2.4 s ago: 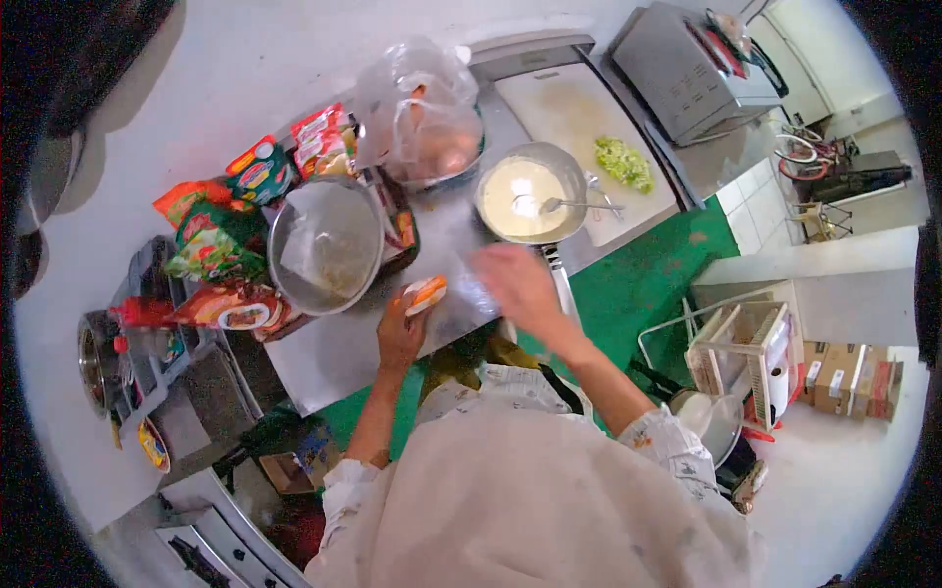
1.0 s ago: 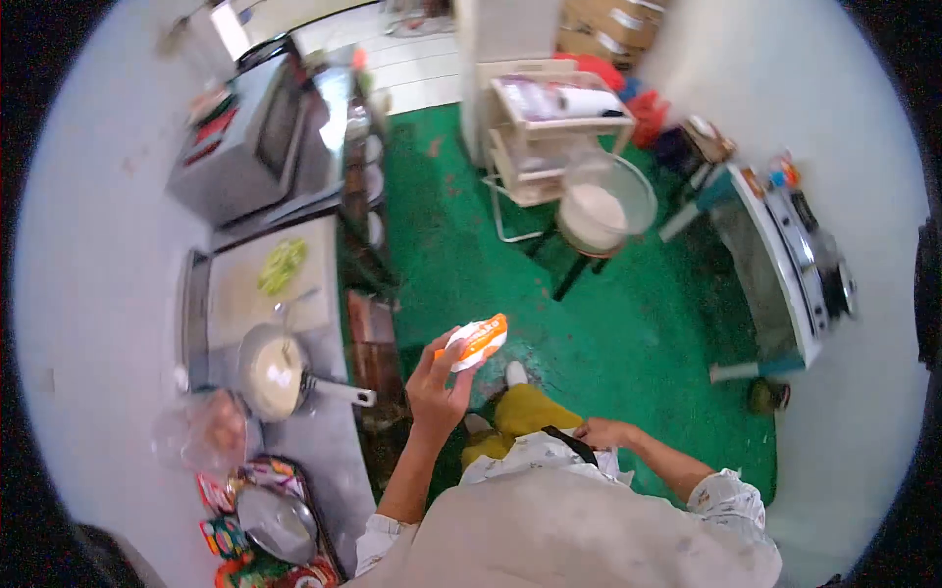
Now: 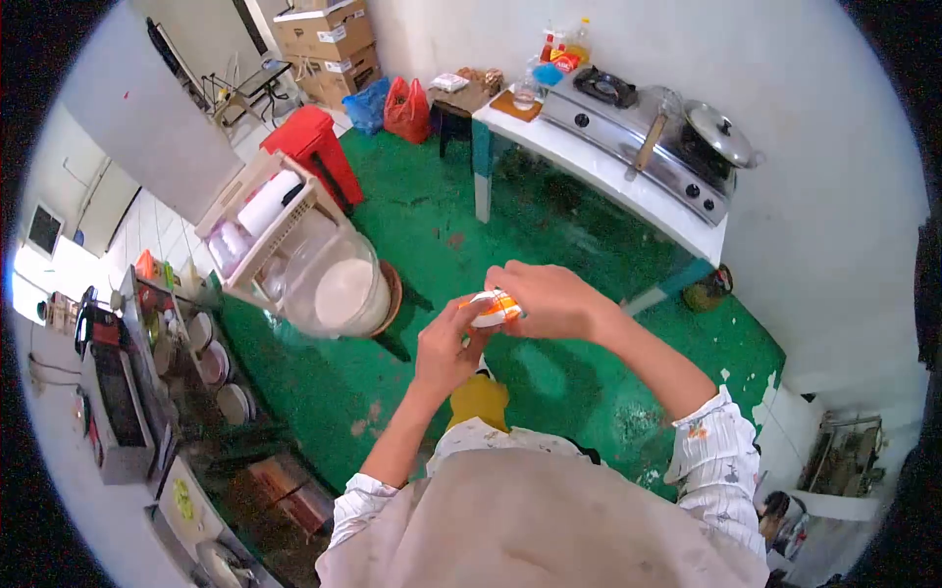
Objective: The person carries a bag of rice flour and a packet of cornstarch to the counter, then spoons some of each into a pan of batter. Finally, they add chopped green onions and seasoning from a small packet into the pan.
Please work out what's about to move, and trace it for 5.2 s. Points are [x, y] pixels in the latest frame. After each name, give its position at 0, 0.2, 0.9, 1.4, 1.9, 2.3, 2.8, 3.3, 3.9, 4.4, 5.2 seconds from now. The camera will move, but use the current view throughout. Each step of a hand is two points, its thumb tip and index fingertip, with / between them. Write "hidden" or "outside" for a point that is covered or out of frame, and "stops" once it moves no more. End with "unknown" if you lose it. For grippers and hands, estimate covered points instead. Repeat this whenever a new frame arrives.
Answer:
small orange and white packet: [493, 309] [472, 201] [439, 45] [418, 40] [441, 53] [471, 84] stops
blue plastic bowl: [548, 73] [548, 73] [548, 73] [548, 73] [548, 73] [548, 73] [548, 73] [548, 73] [551, 68] [514, 54] [549, 71]
left hand: [489, 325]/[490, 292] [470, 225]/[474, 189] [434, 50]/[426, 48] [416, 44]/[414, 44] [429, 55]/[432, 49] [409, 80]/[411, 79] [422, 82]/[425, 83] [495, 59]/[499, 63] [534, 75]/[527, 75] [517, 56]/[520, 63] [547, 65]/[546, 73]
right hand: [502, 323]/[498, 286] [484, 220]/[482, 193] [451, 63]/[455, 66] [434, 46]/[437, 48] [442, 58]/[448, 59] [470, 90]/[477, 88] [471, 88]/[484, 88] [519, 52]/[527, 50] [545, 67]/[563, 68] [508, 41]/[528, 44] [545, 67]/[561, 72]

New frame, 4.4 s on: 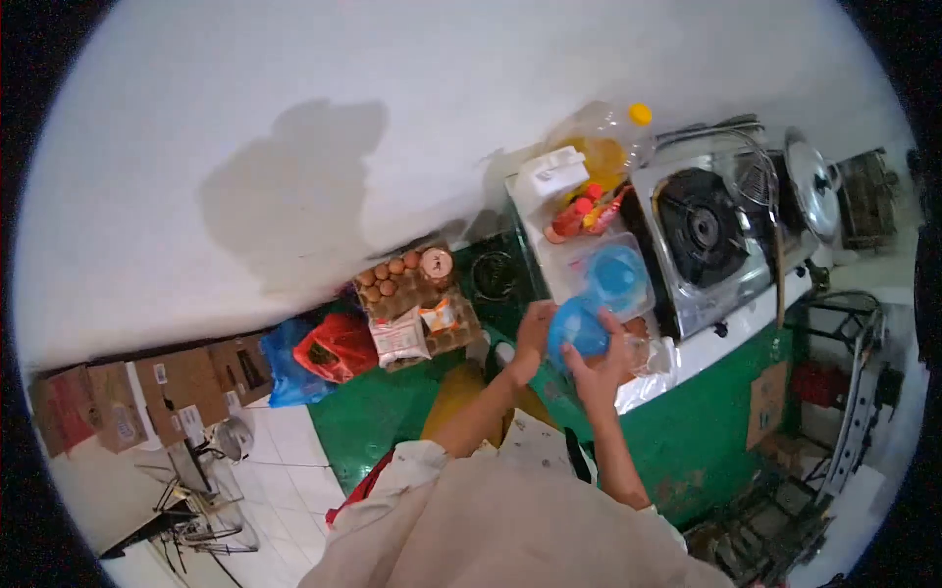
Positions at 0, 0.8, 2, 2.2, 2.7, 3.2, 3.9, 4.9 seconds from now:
blue plastic bowl: [578, 331] [618, 274] [435, 263] [440, 265] [441, 272] [429, 276] stops
left hand: [564, 311]/[560, 300] [603, 262]/[590, 260] [425, 268]/[422, 273] [424, 265]/[419, 270] [423, 271]/[421, 271] [415, 282]/[423, 292] [406, 279]/[408, 279] [576, 253]/[573, 248]
right hand: [569, 342]/[605, 307] [607, 272]/[635, 258] [430, 272]/[435, 242] [453, 243]/[463, 233] [451, 247]/[450, 255] [430, 251]/[438, 258] [430, 259]/[436, 258] [603, 304]/[615, 308]

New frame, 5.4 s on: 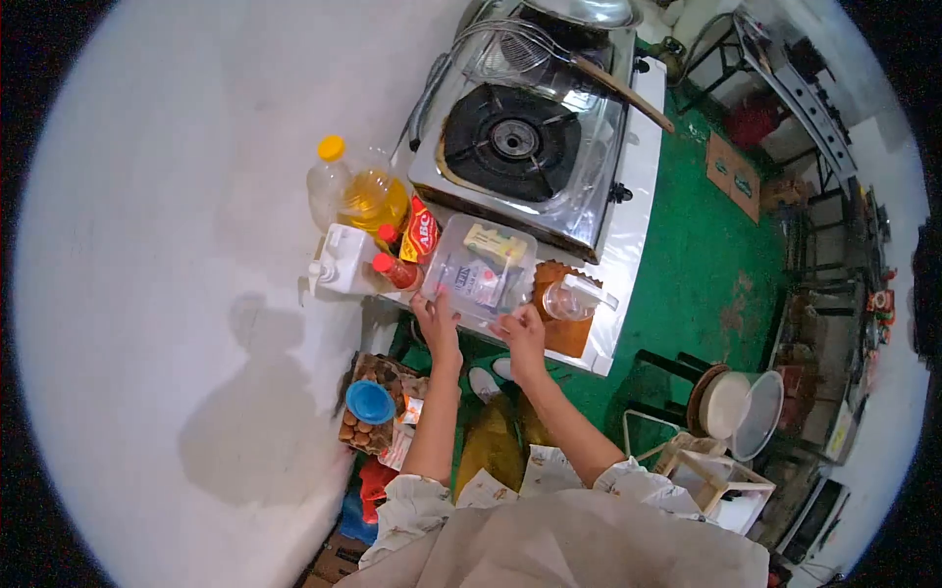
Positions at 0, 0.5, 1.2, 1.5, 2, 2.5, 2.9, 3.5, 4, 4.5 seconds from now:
clear plastic container holding packets: [480, 270] [475, 323] [756, 376] [813, 328] [848, 286] [864, 312] [867, 332] [858, 343] [861, 344] [867, 342]
clear plastic lid: [480, 268] [476, 320] [759, 374] [812, 327] [847, 286] [863, 312] [867, 332] [859, 343] [862, 344] [867, 343]
left hand: [442, 286]/[425, 282] [433, 346]/[435, 331] [753, 332]/[747, 331] [815, 306]/[804, 300] [853, 261]/[843, 268] [869, 295]/[860, 303] [874, 319]/[867, 324] [862, 331]/[858, 332] [865, 332]/[862, 329] [868, 334]/[866, 332]
right hand: [502, 312]/[513, 315] [510, 370]/[523, 370] [775, 363]/[770, 339] [824, 340]/[815, 331] [852, 305]/[845, 306] [863, 326]/[861, 328] [865, 347]/[864, 349] [860, 362]/[857, 364] [860, 359]/[859, 364] [865, 354]/[868, 359]

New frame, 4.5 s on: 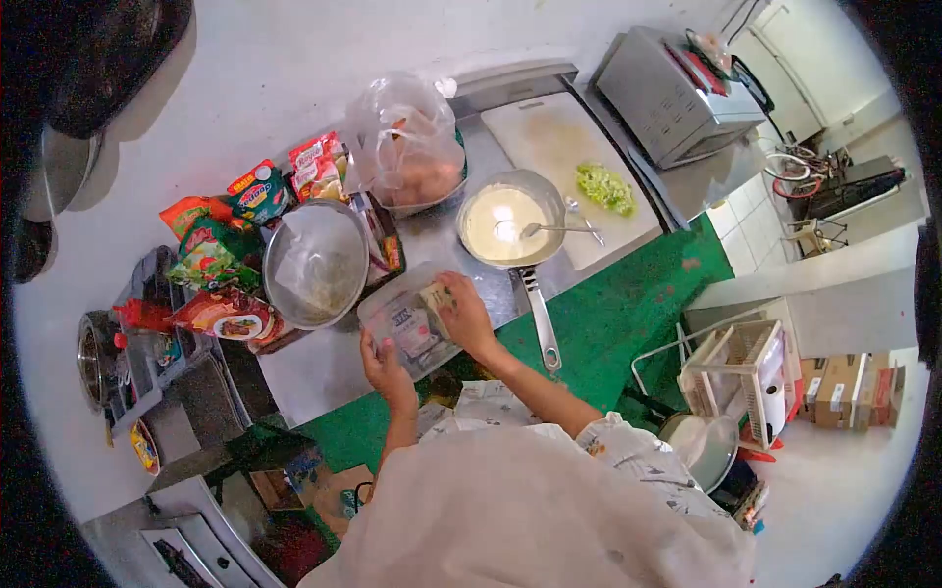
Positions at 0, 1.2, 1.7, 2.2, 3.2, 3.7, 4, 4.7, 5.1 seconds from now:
clear plastic lid: [414, 320] [420, 327] [422, 320] [423, 316] [558, 220] [545, 144] [554, 142] [554, 142] hidden
metal spoon: [583, 219] [583, 219] [583, 219] [583, 219] [583, 219] [583, 219] [583, 219] [645, 210] [651, 214]
left hand: [387, 334]/[370, 322] [375, 329]/[364, 308] [380, 329]/[364, 306] [384, 330]/[362, 304] [382, 324]/[365, 302] [399, 348]/[363, 341] [459, 363]/[418, 363] [644, 267]/[642, 256] [624, 232]/[611, 211]
right hand: [444, 302]/[439, 274] [367, 305]/[382, 295] [407, 367]/[385, 338] [408, 368]/[388, 343] [633, 229]/[624, 215] [578, 137]/[576, 142] [601, 177]/[604, 176] [647, 227]/[647, 227] [655, 227]/[654, 222]

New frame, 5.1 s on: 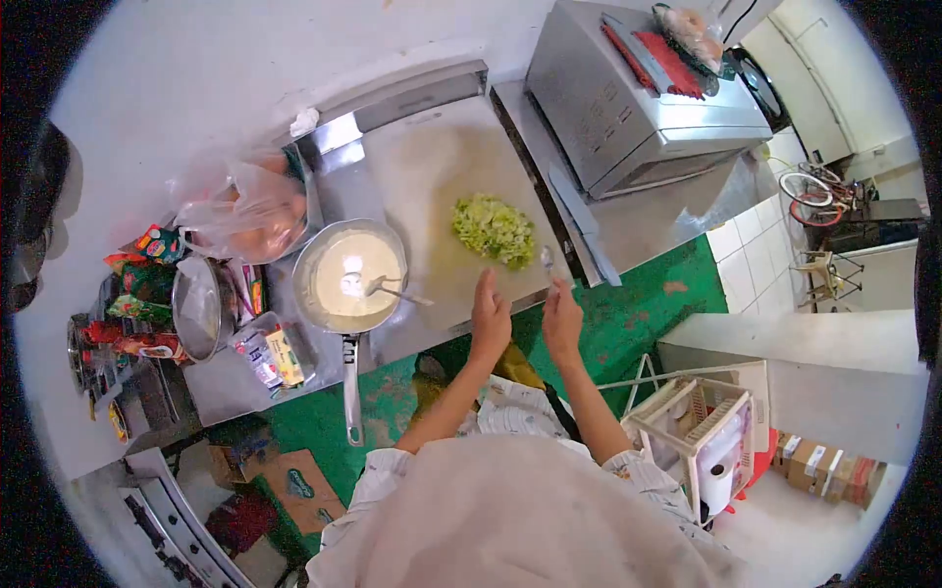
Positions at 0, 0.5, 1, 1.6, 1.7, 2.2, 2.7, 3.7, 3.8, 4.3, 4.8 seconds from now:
metal spoon: [551, 268] [525, 270] [532, 268] [532, 263] [530, 260] [485, 245] [363, 261] [542, 278] [532, 277] [513, 261] [513, 258]
left hand: [500, 292]/[486, 264] [509, 282]/[497, 246] [504, 282]/[489, 246] [500, 282]/[484, 251] [499, 286]/[482, 254] [491, 291]/[478, 258] [504, 287]/[494, 269] [481, 277]/[471, 248] [483, 275]/[474, 246] [485, 268]/[478, 241] [487, 263]/[480, 236]
right hand: [553, 286]/[556, 278] [529, 278]/[530, 265] [537, 277]/[533, 265] [542, 273]/[536, 264] [542, 270]/[535, 261] [507, 253]/[495, 247] [394, 266]/[371, 254] [563, 289]/[559, 282] [551, 285]/[547, 277] [524, 267]/[518, 261] [525, 266]/[518, 260]

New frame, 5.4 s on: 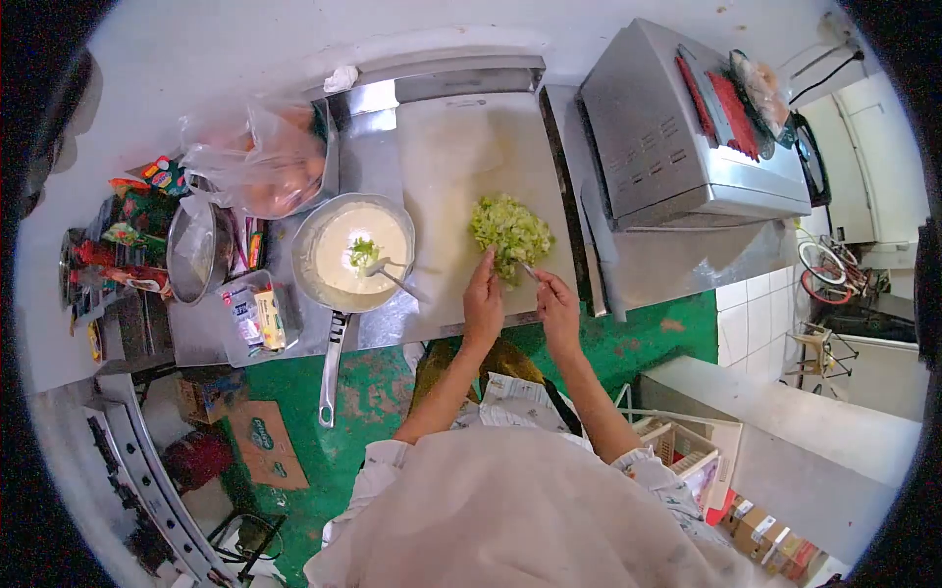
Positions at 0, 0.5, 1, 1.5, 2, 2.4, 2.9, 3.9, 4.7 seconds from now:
metal spoon: [525, 268] [459, 246] [505, 273] [543, 297] [528, 261] [520, 259] [517, 258] [501, 255] [383, 238]
left hand: [494, 273]/[490, 243] [495, 277]/[487, 250] [505, 277]/[492, 252] [476, 263]/[474, 238] [481, 261]/[483, 236] [482, 265]/[486, 236] [486, 263]/[490, 237] [476, 269]/[476, 251] [494, 271]/[475, 248]
right hand: [540, 281]/[533, 270] [481, 249]/[471, 241] [414, 239]/[397, 219] [572, 287]/[563, 286] [539, 263]/[530, 260] [532, 262]/[526, 257] [531, 265]/[525, 255] [521, 265]/[512, 256] [414, 260]/[398, 244]

